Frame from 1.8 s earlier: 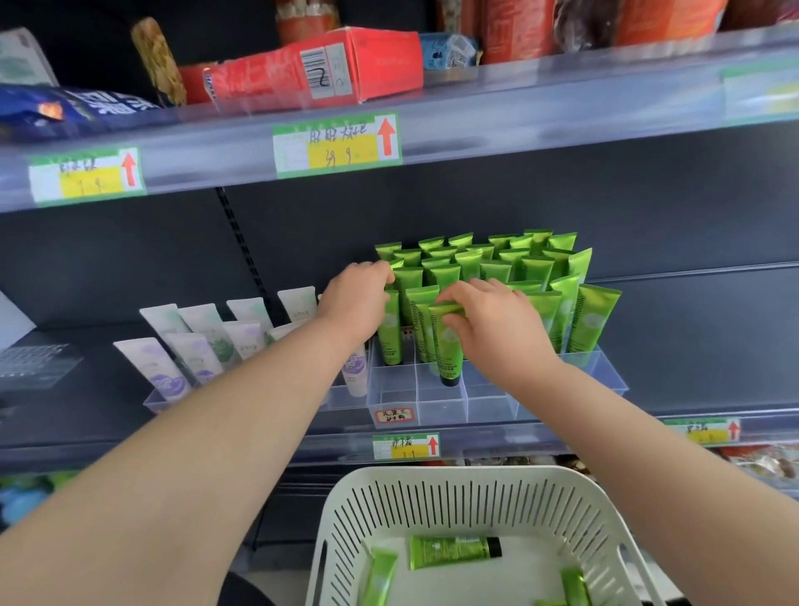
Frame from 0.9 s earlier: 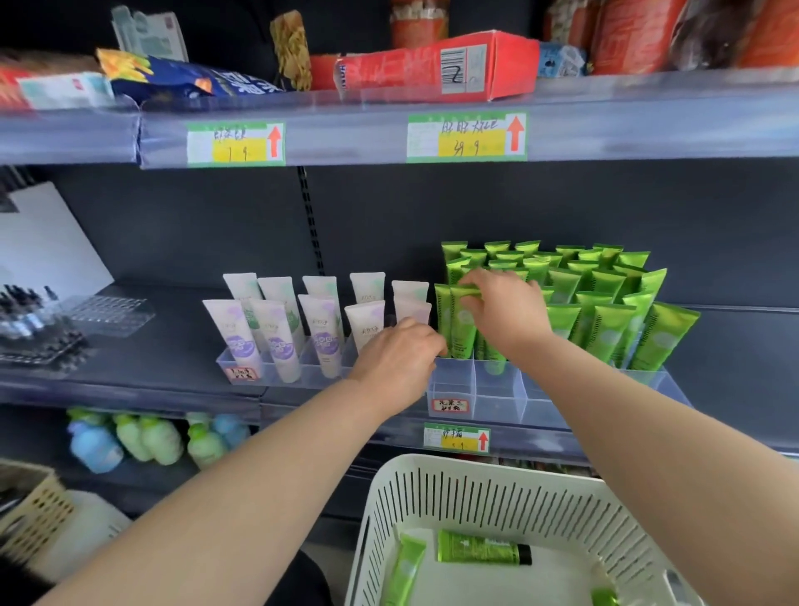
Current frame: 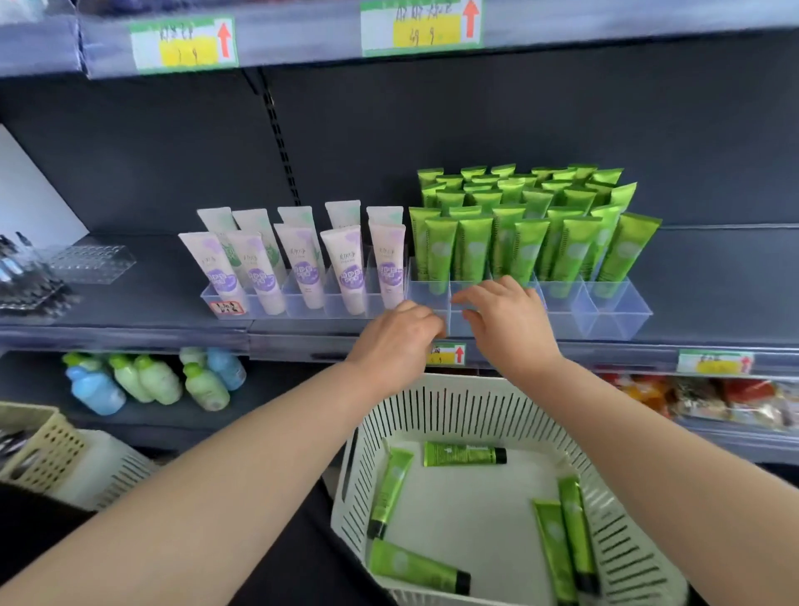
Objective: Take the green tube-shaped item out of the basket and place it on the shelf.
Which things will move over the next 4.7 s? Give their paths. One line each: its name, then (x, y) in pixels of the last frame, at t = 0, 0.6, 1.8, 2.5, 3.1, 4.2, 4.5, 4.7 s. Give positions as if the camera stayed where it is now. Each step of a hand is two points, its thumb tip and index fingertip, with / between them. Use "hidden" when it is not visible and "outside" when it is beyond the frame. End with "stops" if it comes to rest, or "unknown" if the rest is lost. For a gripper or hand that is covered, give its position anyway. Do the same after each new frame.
green hand cream tube: (390, 491) hidden (403, 464) (427, 482) (431, 475) (523, 362) (561, 293) (578, 272)
green hand cream tube: (463, 455) (463, 455) (485, 560) (502, 531) (502, 502) (594, 334) (628, 264) (614, 281)
left hand: (428, 336)/(441, 328) (418, 450)/(428, 446) (392, 486)/(400, 474) (410, 491)/(421, 482) (427, 476)/(420, 464) (533, 328)/(535, 317) (566, 250)/(573, 233) (582, 225)/(587, 209)
right hand: (471, 315)/(460, 302) (489, 444)/(469, 430) (468, 538)/(461, 497) (480, 522)/(489, 484) (491, 468)/(487, 460) (612, 309)/(606, 293) (657, 226)/(649, 209) (647, 254)/(630, 232)

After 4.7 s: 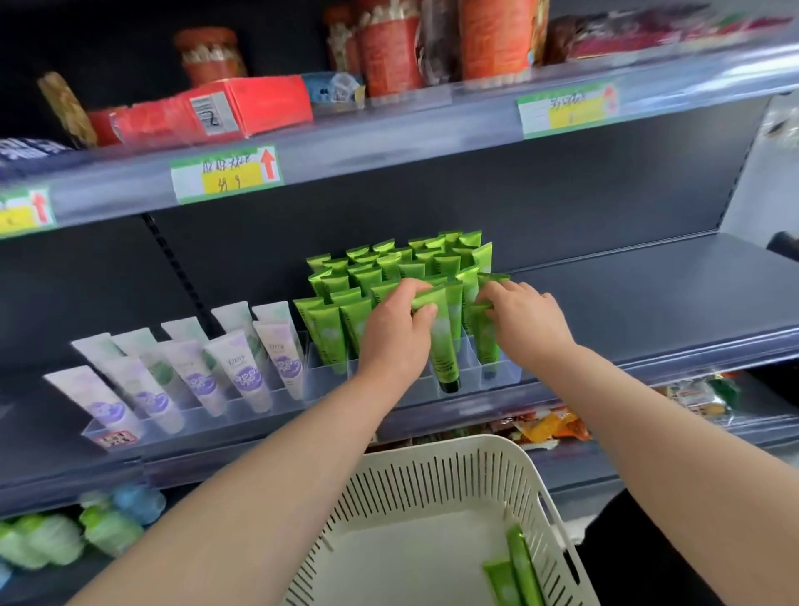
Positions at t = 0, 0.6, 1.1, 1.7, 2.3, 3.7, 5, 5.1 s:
green hand cream tube: (441, 340) (462, 333) stops
green hand cream tube: (503, 584) (503, 584) (503, 584) (503, 584) (503, 584) outside outside outside
green hand cream tube: (524, 566) (524, 566) (524, 566) (524, 566) (500, 561) (476, 568) (475, 557) (472, 553)
left hand: (430, 300)/(433, 284) (450, 305)/(459, 293) (447, 309)/(446, 294) (422, 454)/(427, 442) (410, 567)/(415, 554) outside/(431, 592) outside (446, 599)/(448, 586)
right hand: (499, 309)/(483, 292) (514, 306)/(486, 277) (516, 354)/(483, 328) (484, 484)/(457, 458) (502, 592)/(488, 566) (482, 550)/(455, 531) (479, 536)/(456, 514) (477, 534)/(455, 508)

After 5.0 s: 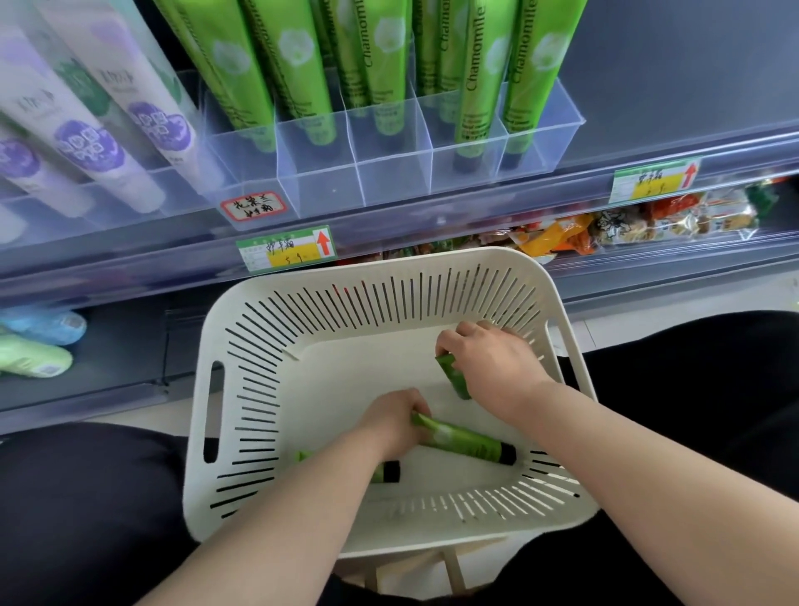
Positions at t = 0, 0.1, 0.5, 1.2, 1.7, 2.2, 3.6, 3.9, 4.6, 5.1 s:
green hand cream tube: (381, 472) (381, 472) (381, 472) (381, 472) (381, 472) (381, 472) (381, 472) (381, 472) (373, 425) (300, 250)
green hand cream tube: (462, 440) (447, 419) (375, 350) (247, 50) (291, 71) (326, 109) (340, 105) stops
green hand cream tube: (454, 376) (451, 374) (450, 333) (367, 57) (381, 96) (376, 74) stops
left hand: (429, 430)/(427, 417) (418, 410)/(421, 399) (372, 313)/(377, 302) outside outside outside (331, 447)/(338, 427) (311, 457)/(317, 442) (373, 424)/(367, 412) (274, 201)/(276, 170)
right hand: (463, 359)/(437, 337) (461, 357)/(437, 331) (457, 323)/(431, 281) outside (409, 26)/outside (407, 58)/outside (396, 401)/(375, 383) (399, 421)/(382, 410) (407, 387)/(389, 371) (396, 252)/(366, 231)

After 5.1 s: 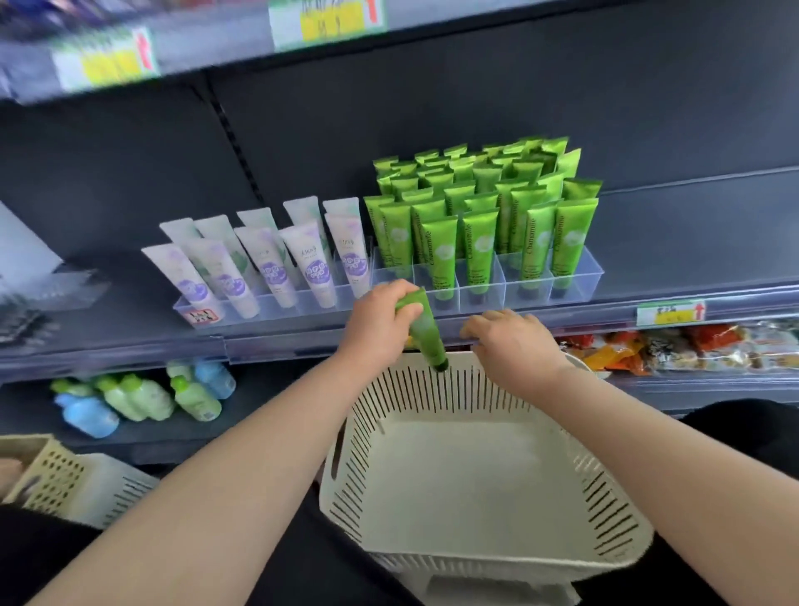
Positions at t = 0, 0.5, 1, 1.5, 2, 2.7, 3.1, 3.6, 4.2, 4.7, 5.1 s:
green hand cream tube: (426, 330) (392, 243) (402, 262) (405, 274) stops
left hand: (418, 302)/(419, 287) (382, 206)/(386, 194) (407, 201)/(410, 197) (528, 173)/(529, 165) (558, 166)/(559, 160) (582, 178)/(585, 177) (589, 171)/(575, 183) (553, 167)/(560, 165) (565, 161)/(570, 156) (524, 166)/(526, 161) (532, 179)/(534, 173)
right hand: (481, 339)/(462, 325) (473, 269)/(452, 256) (505, 263)/(482, 248) (596, 227)/(575, 213) (586, 204)/(585, 188) (615, 183)/(604, 184) (623, 177)/(607, 178) (616, 169)/(605, 185) (599, 170)/(593, 183) (546, 194)/(538, 203) (546, 204)/(538, 211)

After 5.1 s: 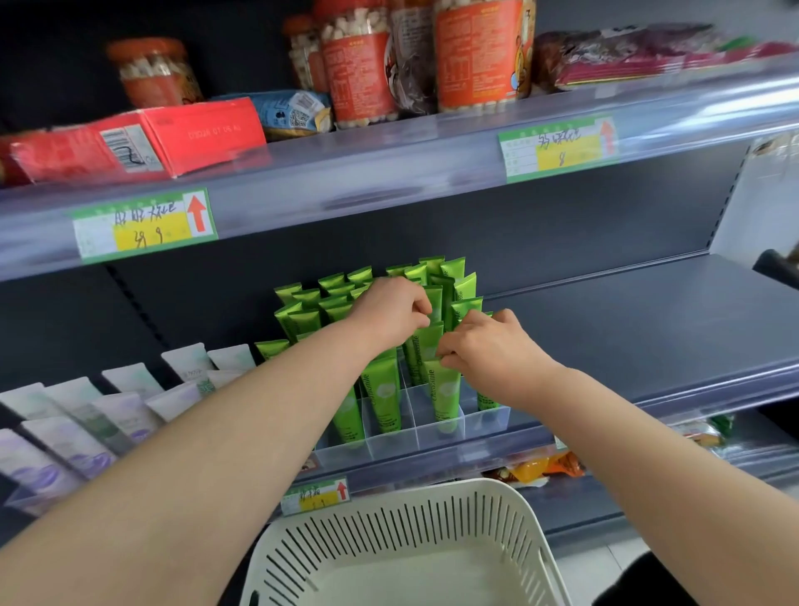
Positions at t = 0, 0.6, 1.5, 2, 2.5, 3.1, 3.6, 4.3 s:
left hand: (427, 317)/(429, 308) (428, 326)/(430, 324) (416, 306)/(419, 301) (389, 299)/(394, 291) (352, 315)/(364, 307) (370, 330)/(376, 315) (374, 333)/(387, 328) (371, 311)/(379, 305)
right hand: (440, 350)/(436, 351) (465, 329)/(442, 318) (468, 323)/(458, 323) (426, 322)/(422, 324) (375, 362)/(371, 359) (385, 361)/(384, 357) (408, 336)/(405, 335) (428, 326)/(411, 320)

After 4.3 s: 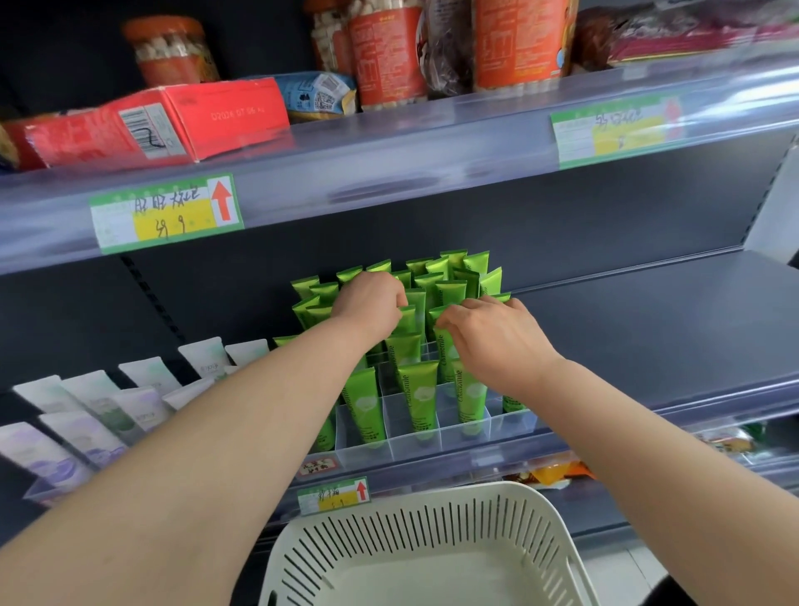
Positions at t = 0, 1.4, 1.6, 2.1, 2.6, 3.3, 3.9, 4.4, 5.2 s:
left hand: (393, 306)/(402, 300) (339, 334)/(345, 323) (348, 342)/(353, 332) (350, 338)/(360, 333) (328, 328)/(335, 321) (347, 317)/(356, 308) (295, 330)/(302, 321) (285, 336)/(295, 328) (300, 344)/(314, 340)
right hand: (455, 323)/(436, 316) (362, 371)/(367, 377) (362, 358)/(369, 364) (403, 350)/(375, 331) (388, 338)/(381, 336) (400, 334)/(382, 329) (302, 365)/(299, 359) (335, 377)/(309, 379) (342, 354)/(323, 343)

